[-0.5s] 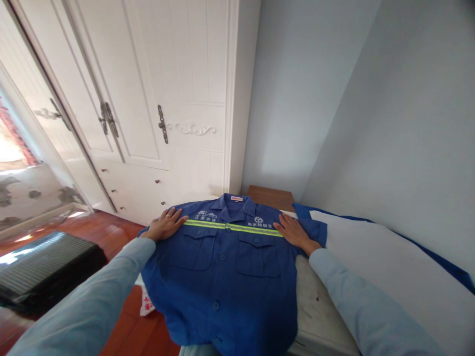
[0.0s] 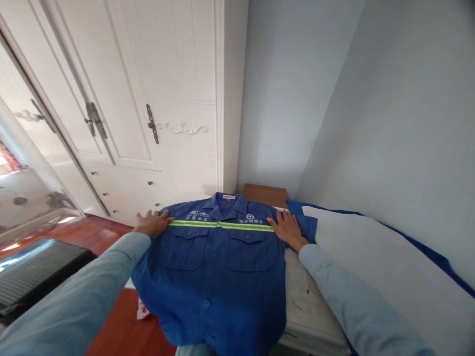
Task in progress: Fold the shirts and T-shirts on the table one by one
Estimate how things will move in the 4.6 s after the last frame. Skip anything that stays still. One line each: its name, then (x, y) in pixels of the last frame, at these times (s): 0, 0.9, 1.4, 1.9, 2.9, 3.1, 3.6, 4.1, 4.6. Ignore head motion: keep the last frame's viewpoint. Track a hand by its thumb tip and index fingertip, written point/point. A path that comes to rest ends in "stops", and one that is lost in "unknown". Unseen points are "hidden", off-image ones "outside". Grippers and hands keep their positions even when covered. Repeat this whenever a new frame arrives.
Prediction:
right hand: (269, 219)/(279, 211) (269, 221)/(277, 214) (257, 214)/(262, 209) (255, 217)/(258, 209) (263, 218)/(265, 210) (263, 218)/(264, 210) (264, 219)/(264, 211) (264, 220)/(264, 211) (265, 220)/(268, 212)

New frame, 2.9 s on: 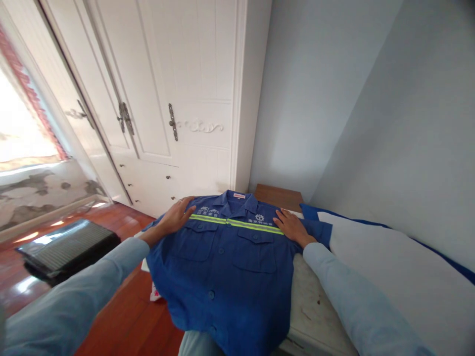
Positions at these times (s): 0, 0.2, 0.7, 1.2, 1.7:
left hand: (192, 205)/(192, 198) (180, 215)/(180, 207) (171, 213)/(170, 212) (189, 209)/(189, 202) (185, 211)/(187, 205)

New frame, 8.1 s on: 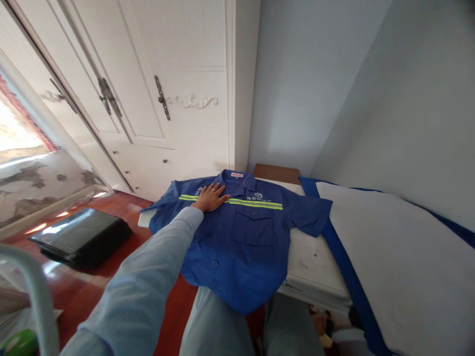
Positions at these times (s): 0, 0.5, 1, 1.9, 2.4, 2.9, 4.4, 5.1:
blue work shirt with reflective stripe: (226, 235) (226, 235) (222, 234) (220, 230) (218, 230) (219, 231) (220, 235) (220, 237)

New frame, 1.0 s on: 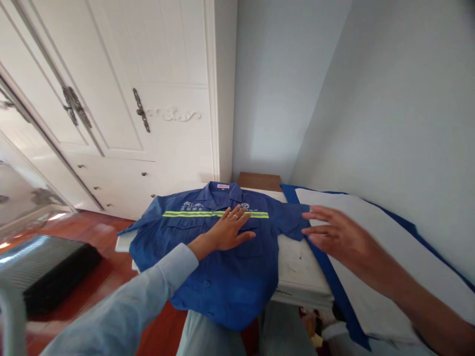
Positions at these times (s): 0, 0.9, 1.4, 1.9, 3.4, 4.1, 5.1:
left hand: (251, 233)/(249, 214) (252, 230)/(250, 212) (253, 229)/(248, 212) (231, 232)/(226, 221) stops
right hand: (302, 231)/(298, 211) (301, 222)/(296, 228) (267, 316)/(260, 301) unknown

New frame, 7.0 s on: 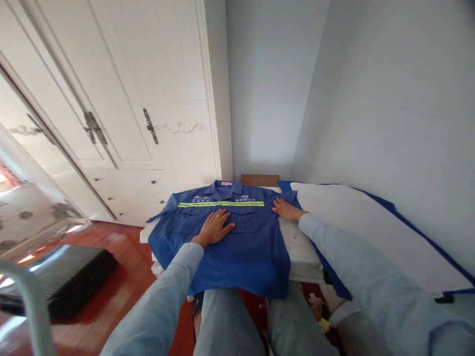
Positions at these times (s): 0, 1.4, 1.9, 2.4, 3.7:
right hand: (272, 209)/(271, 203) (290, 210)/(289, 202) (290, 213)/(286, 203) (296, 207)/(289, 208) (293, 200)/(283, 200)

